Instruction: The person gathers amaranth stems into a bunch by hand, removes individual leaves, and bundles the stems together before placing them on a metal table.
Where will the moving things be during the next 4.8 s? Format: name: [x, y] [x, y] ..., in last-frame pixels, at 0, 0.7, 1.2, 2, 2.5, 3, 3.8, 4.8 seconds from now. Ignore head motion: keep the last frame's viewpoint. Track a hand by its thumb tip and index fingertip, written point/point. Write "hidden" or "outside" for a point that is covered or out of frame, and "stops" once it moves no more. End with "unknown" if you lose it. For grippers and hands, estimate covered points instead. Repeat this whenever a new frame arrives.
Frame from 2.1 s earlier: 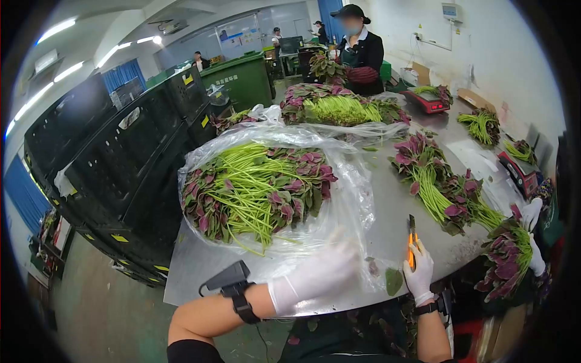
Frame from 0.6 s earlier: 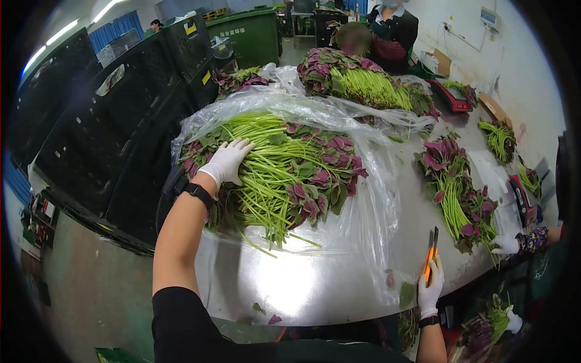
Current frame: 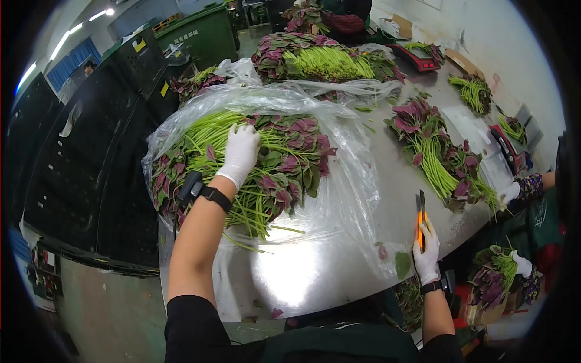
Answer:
bunch of amaranth stems: hidden [372, 236] [383, 241] [383, 240] [384, 238] [387, 202] [367, 205] [345, 272]
left hand: [255, 145]/[258, 140] [317, 241]/[323, 226] [302, 252]/[301, 248] [254, 183]/[259, 158] [256, 127]/[255, 117] [362, 145]/[364, 140] [363, 166]/[366, 167] [358, 317]/[366, 310]
right hand: [418, 243]/[423, 226] [366, 240]/[348, 243] [381, 243]/[367, 248] [380, 243]/[366, 247] [380, 243]/[364, 247] [375, 229]/[360, 221] [373, 216]/[351, 213] [350, 309]/[343, 299]

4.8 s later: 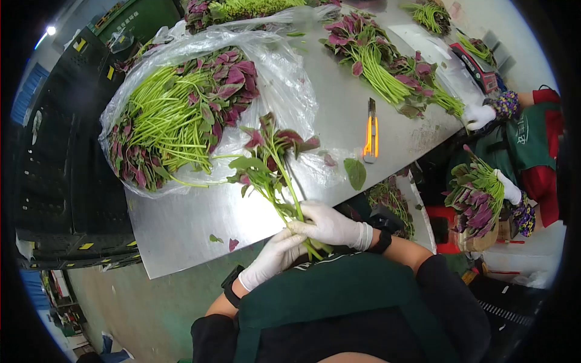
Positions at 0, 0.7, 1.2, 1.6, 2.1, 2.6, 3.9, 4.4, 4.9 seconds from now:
bunch of amaranth stems: [278, 181] [274, 169] [272, 171] [271, 169] [273, 170] [243, 160] [259, 133] [288, 138] [306, 120]
left hand: [301, 231]/[315, 224] [307, 210]/[314, 200] [302, 209]/[314, 211] [302, 209]/[312, 208] [300, 207]/[309, 212] [262, 185]/[277, 193] [296, 144]/[309, 136] [328, 190]/[337, 200] [233, 178]/[241, 176]
right hand: [292, 223]/[287, 214] [283, 194]/[281, 178] [283, 202]/[290, 197] [287, 201]/[293, 197] [291, 195]/[294, 198] [346, 123]/[344, 133] [361, 154]/[330, 152] [317, 177]/[298, 182] [311, 160]/[302, 173]

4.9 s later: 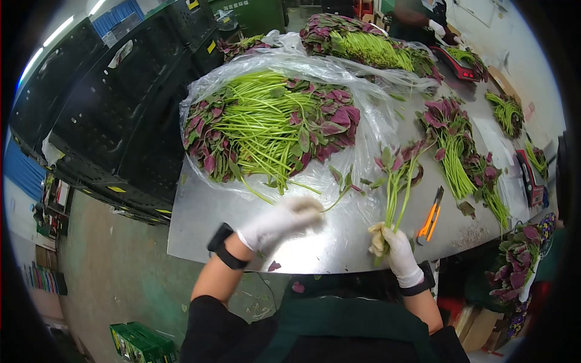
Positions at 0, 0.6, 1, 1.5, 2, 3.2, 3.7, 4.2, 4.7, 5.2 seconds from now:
bunch of amaranth stems: [396, 192] [380, 195] [380, 193] [380, 193] [380, 193] [380, 191] [380, 190] [381, 187] [220, 48] [217, 111]
left hand: [319, 216]/[322, 216] [242, 139]/[256, 123] [244, 121]/[244, 108] [254, 119]/[258, 95] [253, 119]/[255, 100] [247, 113]/[249, 98] [243, 114]/[244, 101] [244, 127]/[246, 110] [249, 127]/[253, 110] [253, 116]/[246, 106]
right hand: [386, 228]/[372, 235] [376, 234]/[368, 242] [375, 235]/[367, 242] [375, 235]/[367, 242] [375, 236]/[366, 242] [374, 237]/[366, 241] [375, 236]/[367, 241] [377, 231]/[368, 236] [270, 94]/[267, 90] [254, 126]/[247, 102]

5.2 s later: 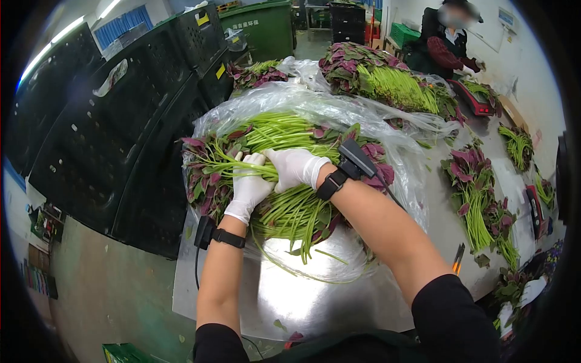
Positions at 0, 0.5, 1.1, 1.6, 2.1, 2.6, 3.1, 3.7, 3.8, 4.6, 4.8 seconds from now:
bunch of amaranth stems: [231, 165] [235, 168] [237, 182] [228, 181] [212, 209] [134, 217] [119, 242] [411, 267] [391, 283] [404, 299] [406, 299]
single wilted amaranth stem: hidden hidden hidden hidden hidden hidden hidden outside outside [428, 342] hidden
left hand: [275, 173]/[267, 160] [264, 205]/[242, 185] [256, 176]/[263, 169] [228, 170]/[236, 167] [200, 226]/[211, 216] [132, 295]/[141, 281] [170, 333]/[160, 291] [394, 316]/[410, 287] [388, 306]/[395, 300] [402, 305]/[410, 297] [403, 304]/[409, 298]
right hand: [278, 190]/[268, 156] [284, 170]/[281, 163] [270, 208]/[272, 181] [261, 152]/[243, 134] [266, 157]/[246, 138] [269, 153]/[250, 136] [286, 160]/[266, 139] [430, 290]/[401, 278] [400, 288]/[382, 288] [432, 361]/[419, 362] [436, 361]/[441, 354]

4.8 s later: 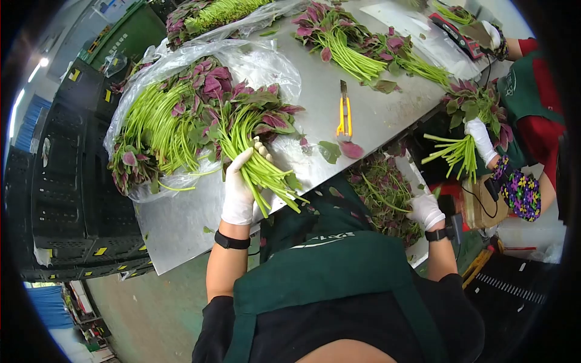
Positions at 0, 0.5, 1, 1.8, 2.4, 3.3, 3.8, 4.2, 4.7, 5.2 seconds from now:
bunch of amaranth stems: [249, 145] [236, 95] [255, 105] [256, 118] [257, 130] [263, 104] [252, 101] [255, 100] [258, 105] [253, 89]
left hand: [247, 150]/[254, 143] [280, 156]/[266, 134] [272, 146]/[264, 128] [255, 128]/[264, 124] [263, 152]/[267, 143] [258, 112]/[275, 98] [266, 113]/[280, 100] [266, 117]/[276, 104] [266, 119]/[275, 108] [296, 149]/[290, 135]
right hand: [408, 212]/[411, 203] [259, 162]/[254, 125] [251, 150]/[250, 124] [262, 132]/[256, 133] [274, 170]/[270, 165] [308, 132]/[301, 104] [287, 110]/[283, 101] [271, 119]/[268, 105] [272, 114]/[266, 103] [263, 137]/[258, 113]

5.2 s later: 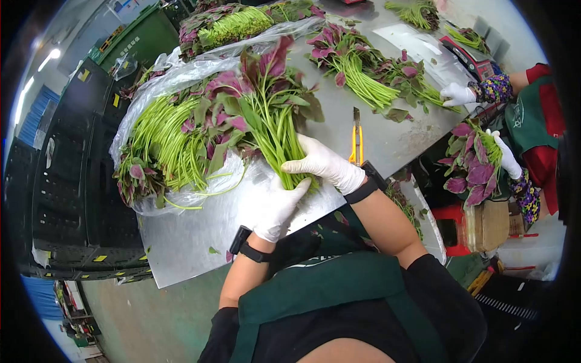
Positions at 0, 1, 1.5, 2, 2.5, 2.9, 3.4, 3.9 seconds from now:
bunch of amaranth stems: [271, 118] [265, 137] [250, 125] [242, 150] [245, 150] [257, 164] [256, 166] [269, 162]
left hand: [310, 182]/[304, 166] [303, 188]/[295, 169] [294, 188]/[291, 173] [295, 191]/[286, 177] [289, 188]/[284, 171] [291, 212]/[290, 188] [295, 217]/[294, 196] [302, 223]/[292, 205]
right hand: [280, 170]/[274, 142] [281, 193]/[276, 166] [280, 202]/[276, 166] [276, 206]/[267, 181] [268, 184]/[268, 169] [279, 198]/[288, 190] [274, 187]/[280, 199] [277, 191]/[273, 180]

